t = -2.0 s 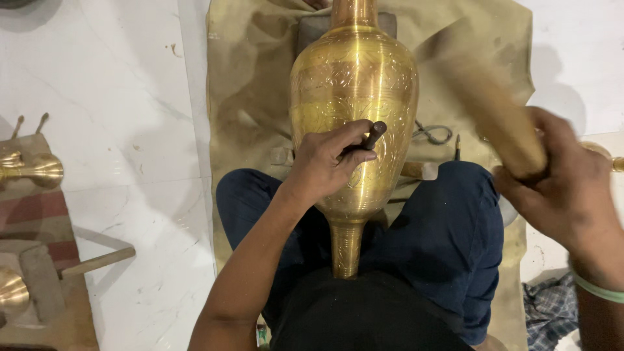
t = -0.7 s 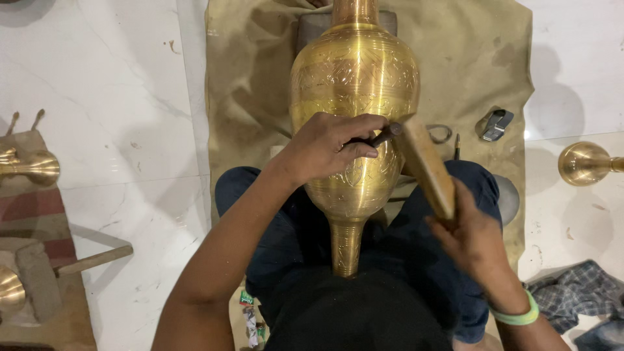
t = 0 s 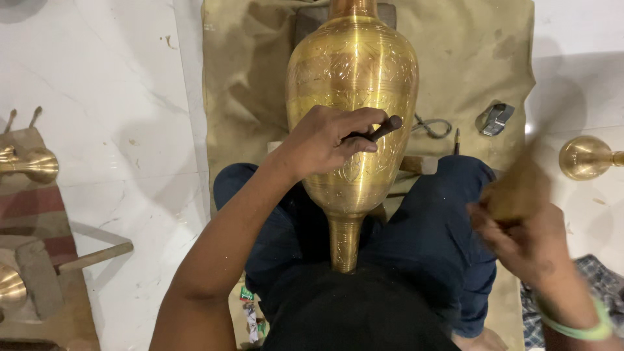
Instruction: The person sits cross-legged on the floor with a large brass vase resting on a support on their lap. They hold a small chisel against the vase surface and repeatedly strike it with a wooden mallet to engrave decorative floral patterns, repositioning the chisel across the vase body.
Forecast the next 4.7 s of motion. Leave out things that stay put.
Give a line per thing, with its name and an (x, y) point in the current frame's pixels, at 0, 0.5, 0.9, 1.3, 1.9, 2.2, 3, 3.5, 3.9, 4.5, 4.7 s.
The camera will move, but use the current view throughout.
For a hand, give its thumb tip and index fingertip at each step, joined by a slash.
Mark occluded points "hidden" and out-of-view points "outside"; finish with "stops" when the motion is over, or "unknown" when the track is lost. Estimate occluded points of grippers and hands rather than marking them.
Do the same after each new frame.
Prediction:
wooden mallet stick: (522, 175) (454, 155) (457, 164) (455, 162) (462, 166) (512, 169) (456, 170) (520, 163) (461, 170) (466, 161) (509, 191)
thick brownish steel chisel: (380, 130) (383, 128) (383, 127) (385, 126) (389, 127) (390, 127) (388, 127) (393, 125) (392, 125) (374, 98) (334, 103)
left hand: (376, 148)/(385, 115) (379, 147)/(389, 116) (378, 144)/(392, 113) (379, 145)/(395, 114) (383, 145)/(398, 112) (380, 143)/(398, 113) (382, 139)/(400, 110) (380, 141)/(396, 112) (383, 139)/(399, 111) (373, 116)/(381, 87) (353, 125)/(337, 93)
right hand: (462, 198)/(506, 146) (465, 218)/(493, 174) (475, 217)/(499, 192) (467, 220)/(507, 177) (464, 223)/(501, 178) (456, 220)/(497, 172) (459, 226)/(500, 179) (458, 219)/(502, 168) (459, 227)/(502, 179) (465, 226)/(500, 177) (448, 216)/(482, 197)

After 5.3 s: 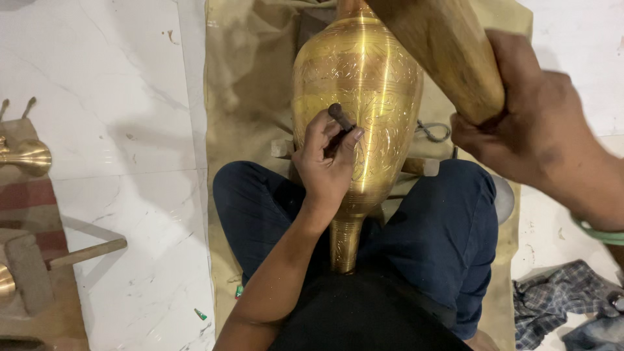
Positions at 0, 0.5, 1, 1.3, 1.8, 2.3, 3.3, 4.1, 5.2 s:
wooden mallet stick: (444, 49) (378, 107) (345, 64) (348, 61) (373, 102) (380, 88) (485, 198) (449, 103) (439, 182)
thick brownish steel chisel: (342, 119) (348, 131) (350, 119) (352, 118) (357, 129) (358, 124) (257, 178) (268, 182) hidden
slim dark steel chisel: (454, 152) (454, 152) (454, 152) (454, 152) (454, 152) (454, 152) (454, 152) hidden (385, 227)
left hand: (359, 132)/(334, 110) (360, 134)/(343, 110) (362, 135)/(346, 109) (365, 136)/(350, 108) (368, 135)/(358, 121) (369, 136)/(355, 109) (272, 187)/(261, 165) (278, 180)/(262, 163) (378, 262)/(387, 264)
right hand: (458, 122)/(465, 45) (458, 120)/(432, 70) (450, 120)/(422, 54) (465, 121)/(435, 77) (464, 122)/(438, 68) (463, 140)/(438, 77) (459, 231)/(486, 202) (437, 134)/(462, 118) (391, 237)/(397, 214)

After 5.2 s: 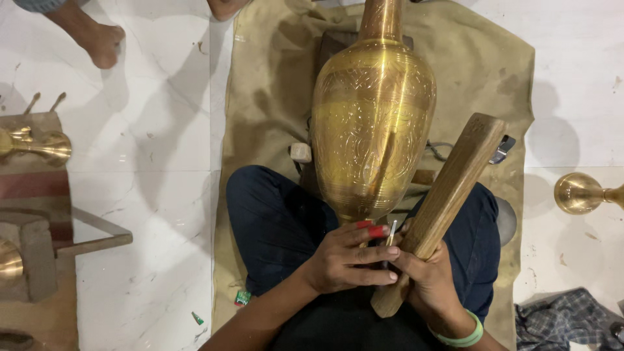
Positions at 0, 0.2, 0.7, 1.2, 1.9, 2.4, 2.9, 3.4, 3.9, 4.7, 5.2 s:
wooden mallet stick: (444, 200) (480, 209) (482, 219) (446, 198) (376, 158) (346, 135) (349, 114) (436, 79) (361, 109) (391, 160) (427, 145)
slim dark steel chisel: (390, 239) (325, 190) (336, 163) (341, 167) (344, 169) (346, 170) (350, 170) (354, 170) (354, 169) (359, 178) (364, 169)
left hand: (380, 274)/(390, 276) (332, 194)/(331, 184) (355, 176)/(336, 157) (357, 178)/(342, 159) (360, 181)/(346, 171) (361, 181)/(351, 167) (365, 182)/(352, 162) (366, 182)/(355, 164) (367, 181)/(356, 162) (369, 180)/(362, 167) (370, 182)/(364, 163)
right hand: (394, 251)/(401, 229) (414, 249)/(428, 240) (429, 244)/(449, 237) (422, 236)/(441, 216) (452, 169)/(434, 133) (448, 171)/(418, 127) (431, 169)/(414, 119) (441, 160)/(434, 90) (428, 164)/(422, 109) (464, 186)/(451, 133) (493, 213)/(477, 153)

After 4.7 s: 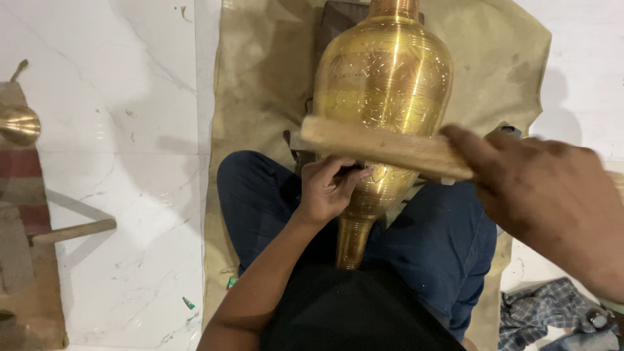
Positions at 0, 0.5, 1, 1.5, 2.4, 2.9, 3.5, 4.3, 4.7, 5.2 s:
wooden mallet stick: (392, 149) (430, 135) (449, 165) (487, 95) (374, 135) (352, 88) (411, 67) (401, 126) (434, 143) (452, 168)
slim dark steel chisel: (357, 166) (363, 157) (363, 157) (347, 149) (350, 157) (350, 151) (352, 151) (358, 149) (361, 150) (362, 153)
left hand: (368, 169)/(361, 155) (369, 171)/(364, 152) (366, 169)/(363, 154) (361, 164)/(350, 143) (362, 163)/(352, 146) (362, 166)/(353, 148) (361, 165)/(355, 150) (366, 166)/(360, 149) (365, 165)/(362, 149) (367, 164)/(367, 143)
right hand: (466, 180)/(457, 125) (491, 207)/(481, 146) (505, 224)/(503, 163) (477, 178)/(514, 129) (451, 160)/(429, 104) (427, 157)/(418, 83) (439, 160)/(423, 103) (468, 174)/(459, 117) (497, 200)/(491, 135) (519, 218)/(513, 153)

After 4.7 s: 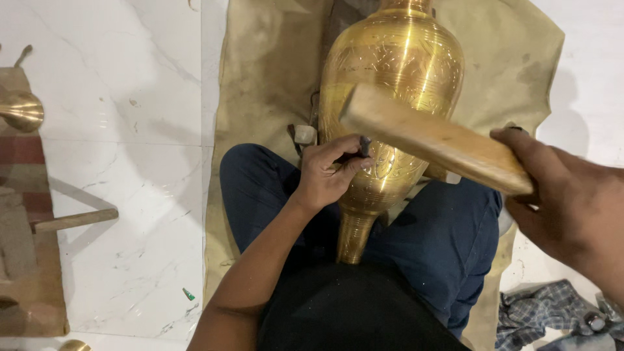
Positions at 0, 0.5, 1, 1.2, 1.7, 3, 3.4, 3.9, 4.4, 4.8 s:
wooden mallet stick: (439, 141) (456, 167) (458, 170) (584, 142) (472, 102) (444, 108) (453, 127) (439, 148) (474, 151) (480, 92)
slim dark steel chisel: (365, 146) (366, 150) (367, 149) (332, 119) (358, 134) (358, 138) (360, 138) (359, 139) (373, 136) (370, 132)
left hand: (369, 162)/(366, 146) (371, 160)/(371, 139) (370, 158)/(372, 139) (352, 142)/(344, 121) (368, 154)/(361, 130) (366, 156)/(359, 143) (367, 157)/(359, 143) (362, 154)/(363, 131) (375, 156)/(374, 127) (375, 152)/(374, 126)
right hand: (500, 200)/(497, 135) (522, 220)/(519, 154) (522, 220)/(517, 161) (499, 229)/(547, 196) (470, 173)/(511, 131) (487, 182)/(493, 119) (502, 208)/(492, 140) (501, 210)/(488, 145) (442, 208)/(484, 170) (485, 168)/(499, 106)

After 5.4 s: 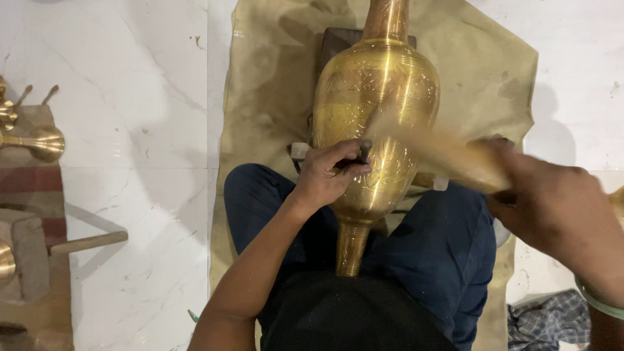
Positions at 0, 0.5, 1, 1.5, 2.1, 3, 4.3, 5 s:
wooden mallet stick: (444, 156) (461, 156) (451, 180) (453, 175) (509, 165) (443, 178) (471, 186) (471, 150)
slim dark steel chisel: (365, 151) (367, 154) (369, 143) (376, 145) (378, 147) (379, 152) (385, 151) (362, 138)
left hand: (368, 170)/(366, 143) (369, 169)/(371, 145) (371, 162)/(371, 136) (376, 164)/(378, 137) (377, 166)/(383, 141) (379, 168)/(387, 145) (378, 168)/(388, 147) (370, 157)/(369, 133)
right hand: (494, 206)/(482, 150) (476, 216)/(494, 153) (442, 227)/(476, 187) (464, 227)/(478, 168) (474, 216)/(516, 168) (466, 240)/(476, 191) (461, 238)/(496, 198) (477, 210)/(500, 152)

